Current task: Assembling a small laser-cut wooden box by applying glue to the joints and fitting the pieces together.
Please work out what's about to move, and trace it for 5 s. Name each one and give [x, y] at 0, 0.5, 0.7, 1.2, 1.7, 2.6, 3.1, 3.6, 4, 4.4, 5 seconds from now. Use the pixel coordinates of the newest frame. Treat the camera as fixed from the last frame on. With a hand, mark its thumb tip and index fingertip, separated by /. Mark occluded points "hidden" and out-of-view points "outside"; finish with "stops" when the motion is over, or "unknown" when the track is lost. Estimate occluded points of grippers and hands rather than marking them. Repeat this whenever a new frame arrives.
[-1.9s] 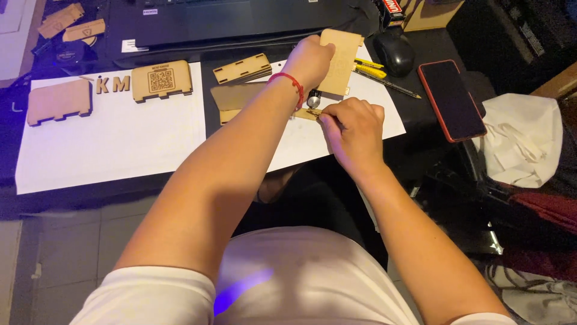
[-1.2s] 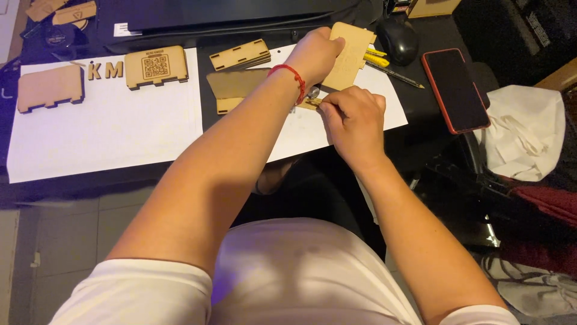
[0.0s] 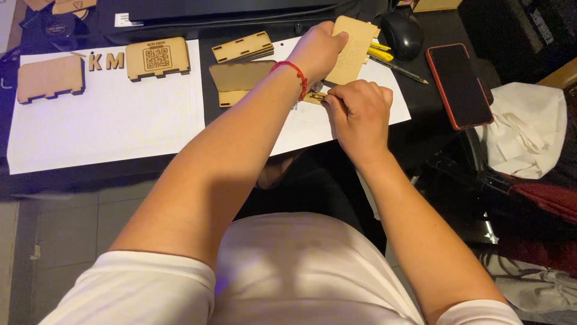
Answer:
wooden panel engraved KM 656: [352, 51] [349, 47] [345, 41] [352, 22] [345, 65] [354, 78] [356, 88] [358, 99] [359, 112] [362, 128] [357, 138]
thin wooden glue applicator stick: [321, 97] [336, 85] [393, 76] [434, 49] [381, 93] [385, 130] [384, 145] [403, 120] [433, 124] [404, 138] [428, 108]
left hand: [343, 33]/[344, 45] [342, 29]/[342, 42] [339, 22]/[341, 29] outside [338, 33]/[367, 28] [344, 39]/[366, 46] [348, 48]/[370, 47] [353, 66]/[383, 59] [358, 78]/[388, 74] [362, 89]/[396, 83] [358, 103]/[390, 98]
right hand: [330, 96]/[331, 97] [346, 89]/[346, 92] [406, 82]/[405, 81] [461, 50]/[448, 48] [400, 94]/[383, 94] [412, 123]/[395, 129] [409, 137]/[391, 142] [432, 123]/[426, 117] [465, 126]/[466, 122] [430, 134]/[413, 134] [449, 111]/[444, 108]

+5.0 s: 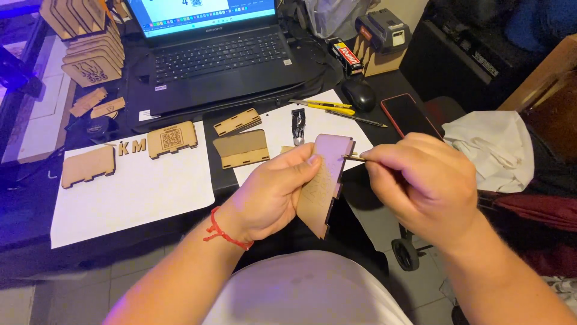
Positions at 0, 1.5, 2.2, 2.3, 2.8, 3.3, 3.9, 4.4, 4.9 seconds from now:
wooden panel engraved KM 656: [323, 184] [321, 185] [319, 189] [319, 190] [321, 191] [316, 187] [308, 181] [318, 186] [291, 188]
thin wooden glue applicator stick: [358, 159] [361, 160] [356, 158] [357, 162] [359, 164] [359, 158] [374, 161] [507, 33] [411, 166]
left hand: [317, 161]/[341, 153] [315, 169]/[336, 159] [312, 169]/[335, 159] [311, 170]/[334, 162] [313, 171]/[337, 159] [306, 165]/[326, 155] [299, 166]/[306, 169] [294, 192]/[311, 194] [265, 207]/[285, 210]
right hand: [371, 159]/[368, 158] [372, 163]/[372, 157] [370, 157]/[367, 167] [370, 159]/[368, 169] [369, 164]/[371, 168] [371, 157]/[375, 158] [389, 157]/[390, 163] [509, 59]/[512, 51] [422, 168]/[429, 161]

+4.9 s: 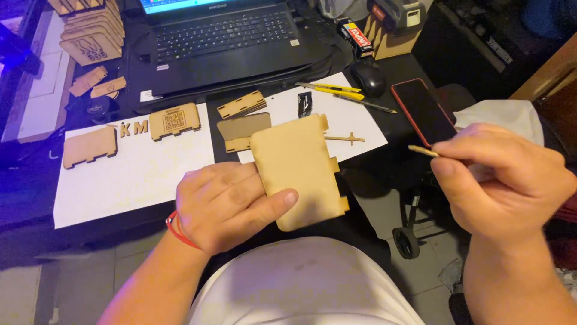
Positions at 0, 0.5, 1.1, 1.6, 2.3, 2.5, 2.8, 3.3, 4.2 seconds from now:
wooden panel engraved KM 656: [298, 172] [282, 174] [283, 191] [259, 134] [270, 162] [275, 167] [278, 170] [284, 175] [287, 178]
thin wooden glue applicator stick: [426, 152] [350, 187] [338, 150] [353, 155] [341, 170] [328, 178] [327, 176] [332, 161] [339, 161]
left hand: [271, 191]/[292, 195] [258, 191]/[273, 195] [247, 200]/[262, 203] [231, 139]/[230, 171] [249, 149]/[250, 164] [254, 154]/[260, 164] [256, 151]/[262, 159] [262, 156]/[271, 163] [266, 158]/[280, 160]
right hand: [437, 154]/[445, 147] [368, 187]/[362, 178] [348, 153]/[348, 143] [360, 160]/[363, 154] [353, 171]/[354, 164] [342, 180]/[338, 171] [336, 178]/[333, 171] [335, 158]/[334, 151] [343, 161]/[341, 158]

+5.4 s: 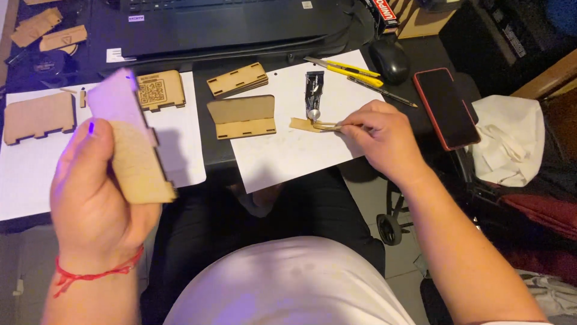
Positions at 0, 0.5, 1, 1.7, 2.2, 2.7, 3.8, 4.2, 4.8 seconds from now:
wooden panel engraved KM 656: [132, 137] [192, 130] [246, 97] [240, 114] [240, 118] [241, 118] [244, 122] stops
left hand: [103, 123]/[126, 110] [170, 121]/[182, 109] [243, 107]/[239, 103] [203, 108]/[198, 126] [197, 116]/[199, 132] [203, 118]/[205, 128] [203, 125]/[210, 133] [207, 130]/[216, 129] [208, 135]/[220, 131]
right hand: [345, 127]/[342, 124] [337, 116]/[334, 113] [264, 102]/[251, 83] [273, 117]/[272, 105] [275, 120]/[264, 106] [276, 121]/[265, 109] [274, 124]/[275, 116] [274, 126]/[270, 117] [275, 128]/[271, 119]

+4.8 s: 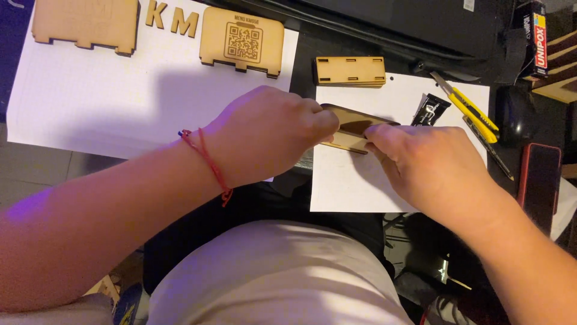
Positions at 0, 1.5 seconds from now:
wooden panel engraved KM 656: [346, 135] [378, 121]
slotted wooden base with upright panel: [352, 127] [368, 104]
left hand: [302, 131]/[316, 132] [354, 111]/[335, 111]
right hand: [377, 152]/[375, 138] [407, 191]/[393, 173]

